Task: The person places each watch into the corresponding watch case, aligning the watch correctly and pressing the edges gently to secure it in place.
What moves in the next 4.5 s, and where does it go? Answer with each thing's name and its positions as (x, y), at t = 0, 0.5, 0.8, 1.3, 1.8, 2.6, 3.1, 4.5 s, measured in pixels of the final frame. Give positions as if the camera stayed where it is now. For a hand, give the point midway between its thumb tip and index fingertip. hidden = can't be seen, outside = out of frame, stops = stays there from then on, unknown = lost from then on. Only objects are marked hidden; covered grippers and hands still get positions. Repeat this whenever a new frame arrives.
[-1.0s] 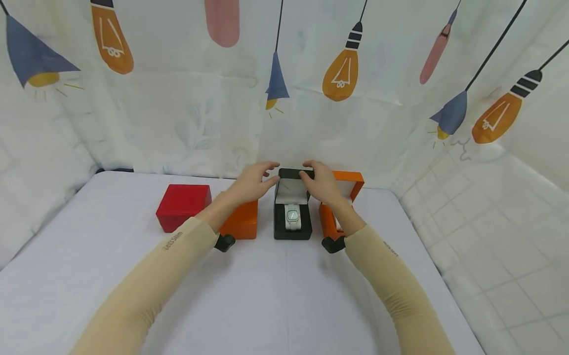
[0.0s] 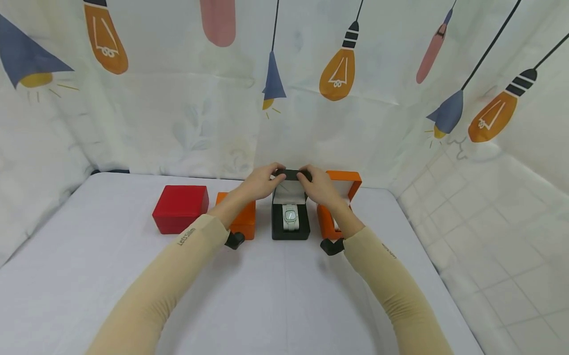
left hand: (277, 172) (277, 176) (277, 178) (278, 182) (278, 186) (277, 195) (278, 200) (276, 219)
right hand: (289, 172) (290, 175) (290, 177) (291, 181) (291, 185) (291, 193) (290, 198) (286, 219)

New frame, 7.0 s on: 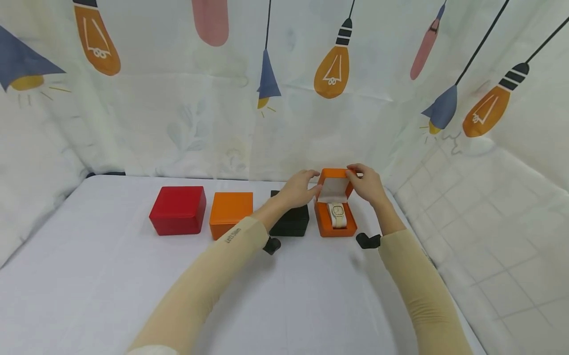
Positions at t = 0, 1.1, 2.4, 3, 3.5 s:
small orange watch case: (335, 203) (337, 204) (338, 211) stops
left hand: (313, 181) (323, 175) (330, 190) (331, 198) (331, 202)
right hand: (340, 169) (341, 174) (344, 189) (345, 198) (345, 203)

